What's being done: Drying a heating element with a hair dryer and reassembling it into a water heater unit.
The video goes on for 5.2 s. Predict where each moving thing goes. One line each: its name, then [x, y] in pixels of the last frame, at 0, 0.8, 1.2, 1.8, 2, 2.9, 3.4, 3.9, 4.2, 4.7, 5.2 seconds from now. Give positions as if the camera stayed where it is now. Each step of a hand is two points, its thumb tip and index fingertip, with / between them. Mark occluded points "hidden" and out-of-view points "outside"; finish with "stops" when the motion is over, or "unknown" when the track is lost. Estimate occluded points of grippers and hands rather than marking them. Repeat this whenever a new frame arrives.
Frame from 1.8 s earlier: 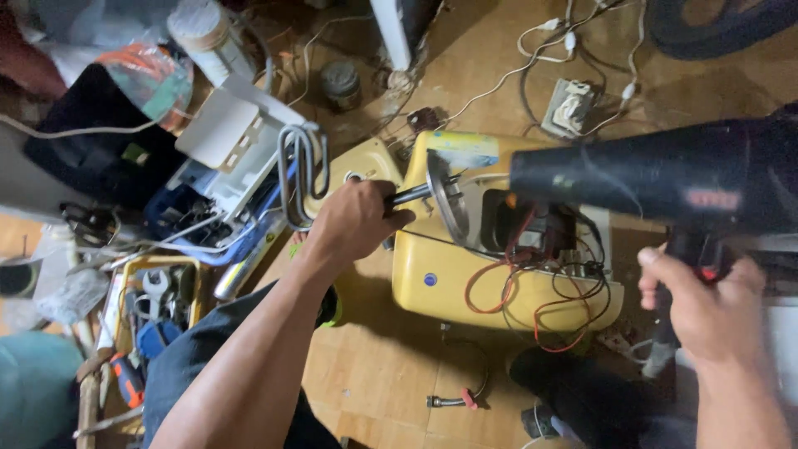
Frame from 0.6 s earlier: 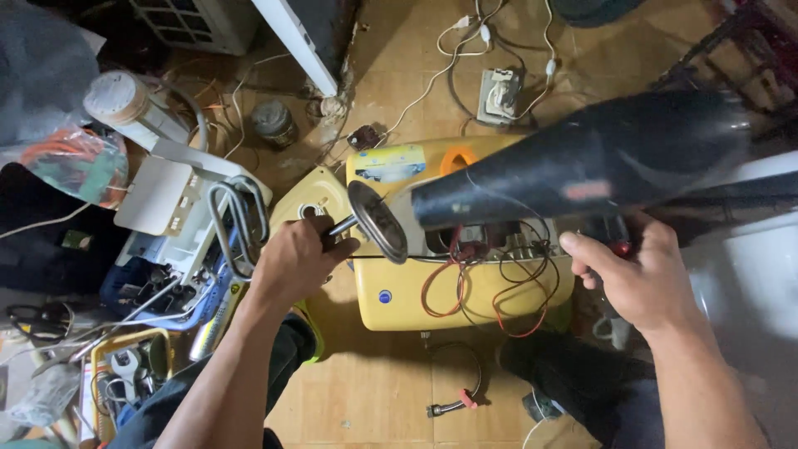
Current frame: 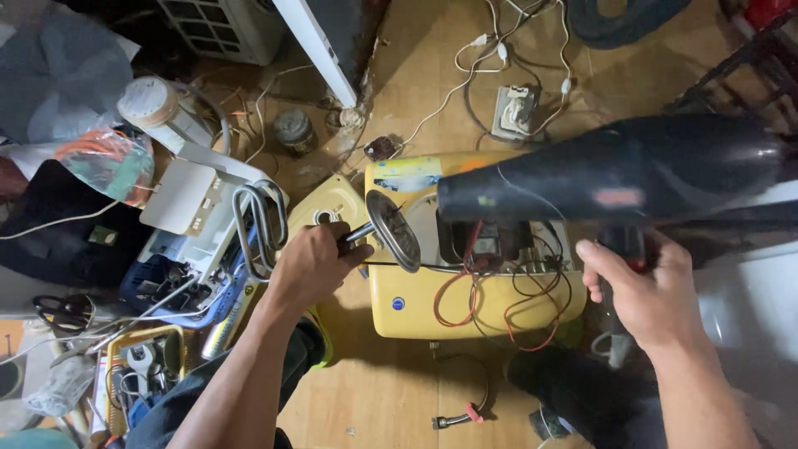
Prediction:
black hair dryer: [617, 175] [605, 171] [619, 187] [605, 177] [608, 191] [596, 185] [608, 188] [614, 197] [608, 195] [597, 192] [595, 183]
right hand: [589, 247]/[593, 260] [579, 247]/[581, 255] [575, 250]/[578, 257] [568, 247]/[571, 247] [570, 253]/[575, 245] [571, 251]/[576, 243] [573, 251]/[578, 256] [577, 256]/[587, 233] [578, 256]/[579, 245] [572, 257]/[575, 265] [578, 247]/[577, 257]

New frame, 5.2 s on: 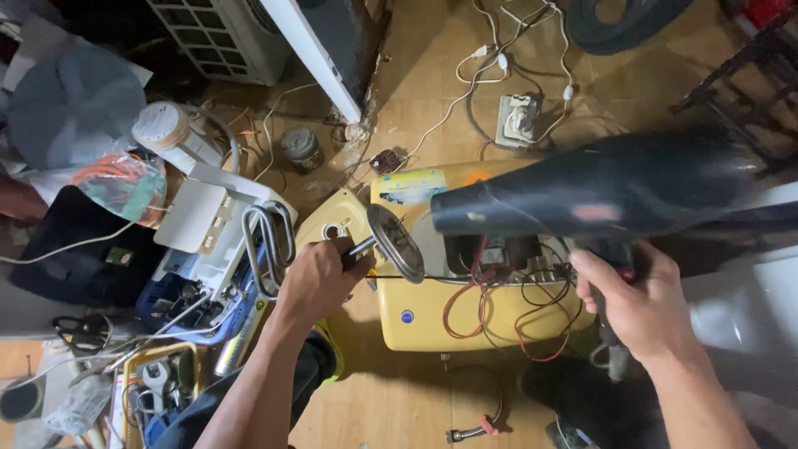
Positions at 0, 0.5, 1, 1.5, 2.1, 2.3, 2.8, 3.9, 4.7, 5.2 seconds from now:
black hair dryer: [598, 191] [604, 175] [612, 184] [635, 186] [608, 192] [605, 188] [614, 168] [605, 178] [624, 198] [623, 202]
right hand: [582, 255]/[582, 265] [587, 249]/[591, 248] [581, 255]/[585, 267] [589, 256]/[592, 265] [575, 258]/[577, 246] [584, 258]/[587, 271] [590, 251]/[596, 264] [582, 255]/[586, 265] [585, 264]/[589, 249] [588, 268]/[588, 274]

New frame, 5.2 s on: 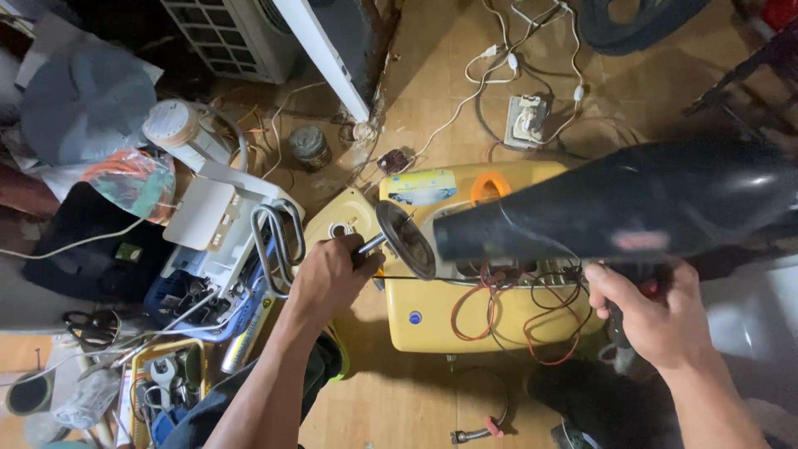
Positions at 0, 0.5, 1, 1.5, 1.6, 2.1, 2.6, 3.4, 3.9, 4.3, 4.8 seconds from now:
metal heating element: [363, 249] [362, 249] [362, 250] [358, 245] [360, 250] [360, 246] [360, 250] [310, 232] [308, 229] [316, 228] [340, 234]
black hair dryer: [630, 206] [618, 184] [632, 186] [620, 203] [604, 193] [621, 203] [608, 210] [640, 178] [617, 181] stops
left hand: [374, 260]/[360, 267] [374, 259]/[362, 266] [375, 257]/[361, 263] [373, 257]/[363, 260] [373, 259]/[363, 262] [373, 260]/[363, 264] [373, 258]/[362, 264] [350, 232]/[351, 239] [352, 232]/[347, 233] [360, 237]/[342, 242] [361, 218]/[372, 237]
right hand: [595, 271]/[595, 277] [596, 258]/[600, 264] [599, 250]/[603, 253] [592, 264]/[593, 258] [587, 258]/[590, 263] [588, 265]/[585, 257] [585, 269]/[590, 272] [608, 242]/[610, 251] [592, 247]/[595, 257] stops

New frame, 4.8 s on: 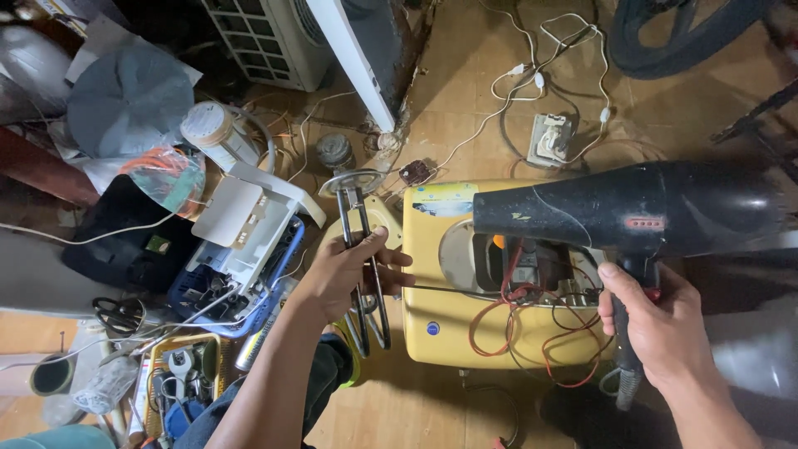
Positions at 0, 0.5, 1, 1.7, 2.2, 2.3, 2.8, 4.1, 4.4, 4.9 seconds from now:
metal heating element: [359, 243] [364, 251] [365, 251] [368, 253] [369, 247] [365, 243] [380, 241] [378, 250] [349, 232] [356, 239]
black hair dryer: [636, 210] [645, 200] [652, 201] [643, 210] [643, 210] [644, 210] [636, 219] [648, 221] [627, 226] [651, 209]
left hand: [381, 229]/[389, 248] [389, 234]/[384, 264] [391, 236]/[389, 265] [395, 239]/[390, 267] [397, 241]/[391, 271] [396, 245]/[383, 279] [389, 254]/[377, 255] [388, 264]/[380, 262] [378, 234]/[360, 252] [383, 245]/[364, 270]
right hand: [608, 273]/[609, 282] [628, 261]/[614, 282] [630, 264]/[618, 278] [625, 272]/[597, 272] [625, 275]/[600, 272] [624, 276]/[604, 275] [607, 282]/[585, 277] [607, 276]/[612, 270] [604, 285]/[607, 275] [623, 275]/[626, 285]

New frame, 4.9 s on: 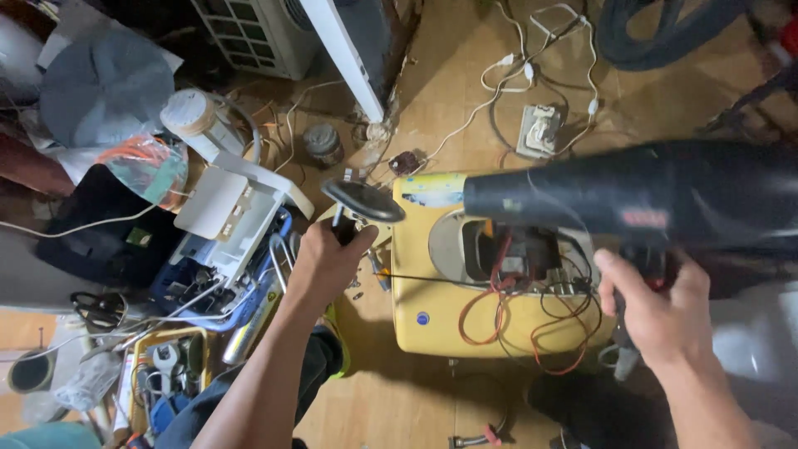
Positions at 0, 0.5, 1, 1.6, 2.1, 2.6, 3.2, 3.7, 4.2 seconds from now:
metal heating element: [342, 229] [361, 241] [364, 235] [367, 245] stops
black hair dryer: [638, 197] [621, 200] [619, 194] [637, 215] [617, 194] [627, 189] [607, 200] [607, 204] [603, 207]
left hand: [369, 235]/[350, 261] [373, 247]/[361, 247] [374, 250]/[365, 242] [376, 253]/[364, 256] stops
right hand: [610, 264]/[613, 274] [600, 262]/[603, 275] [595, 264]/[603, 260] [597, 271]/[596, 279] [598, 264]/[601, 260] [590, 260]/[596, 271] [588, 273]/[591, 266] [587, 272]/[592, 284] [583, 273]/[588, 291]

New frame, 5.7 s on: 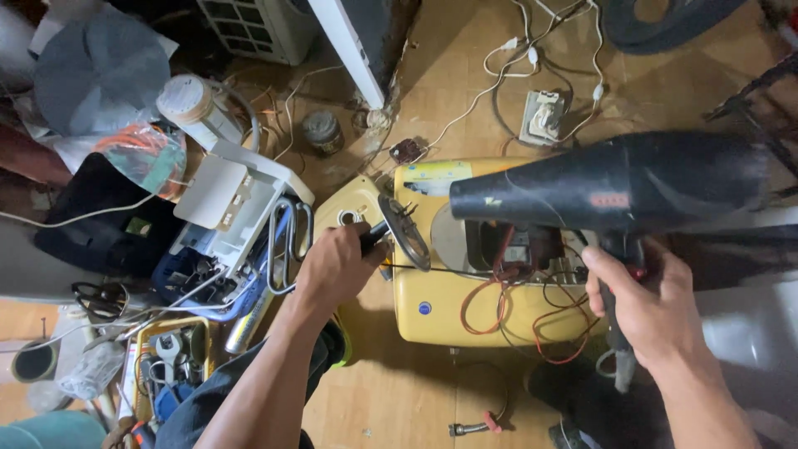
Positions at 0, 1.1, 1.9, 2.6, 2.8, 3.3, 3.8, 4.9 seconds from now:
black hair dryer: [611, 185] [629, 200] [613, 195] [609, 196] [617, 205] [633, 200] [622, 207] [626, 197]
right hand: [594, 259]/[594, 264] [599, 268]/[597, 271] [592, 270]/[596, 274] [589, 272]/[591, 276] [584, 273]/[586, 275] [594, 266]/[596, 276] [587, 270]/[590, 256] [594, 267]/[595, 271]

